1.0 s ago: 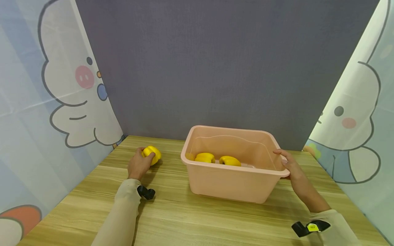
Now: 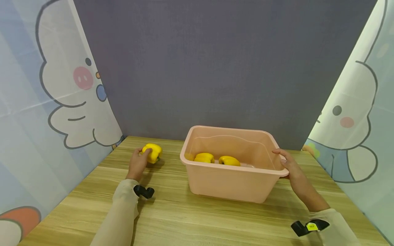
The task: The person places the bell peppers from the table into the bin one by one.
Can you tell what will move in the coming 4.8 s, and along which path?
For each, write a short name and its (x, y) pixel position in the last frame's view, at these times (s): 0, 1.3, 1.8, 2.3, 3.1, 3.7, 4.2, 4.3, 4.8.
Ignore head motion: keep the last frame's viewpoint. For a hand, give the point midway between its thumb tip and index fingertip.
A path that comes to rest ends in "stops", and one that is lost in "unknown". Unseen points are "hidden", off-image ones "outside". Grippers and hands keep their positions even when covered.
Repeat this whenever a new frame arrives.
yellow bell pepper: (152, 152) (159, 150) (161, 149) (161, 148) (167, 140) (171, 137) (175, 135) stops
left hand: (142, 149) (150, 148) (151, 146) (152, 145) (157, 137) (160, 135) (163, 134) (164, 133) (167, 133)

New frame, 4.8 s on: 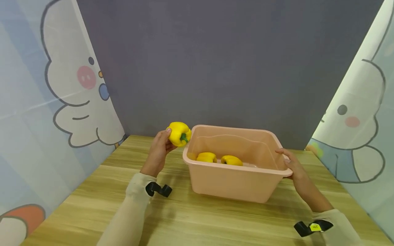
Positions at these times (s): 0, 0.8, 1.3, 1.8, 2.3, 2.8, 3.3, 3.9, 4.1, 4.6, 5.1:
yellow bell pepper: (179, 134) (184, 133) (186, 132) (195, 130) (201, 131) (204, 129) (210, 128) (221, 127) (224, 127) (234, 132) (238, 134)
left hand: (169, 132) (174, 129) (177, 128) (189, 124) (196, 125) (200, 122) (207, 121) (220, 120) (225, 121) (236, 125) (241, 128)

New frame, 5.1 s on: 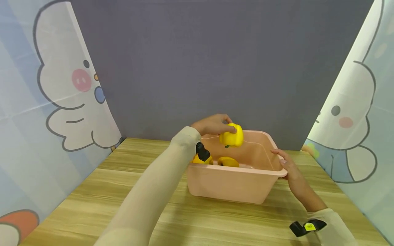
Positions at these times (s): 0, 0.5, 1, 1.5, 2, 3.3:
yellow bell pepper: (231, 135) (237, 141) (242, 143) (244, 163) stops
left hand: (235, 130) (242, 136) (248, 139) (246, 133) (225, 132) (187, 131)

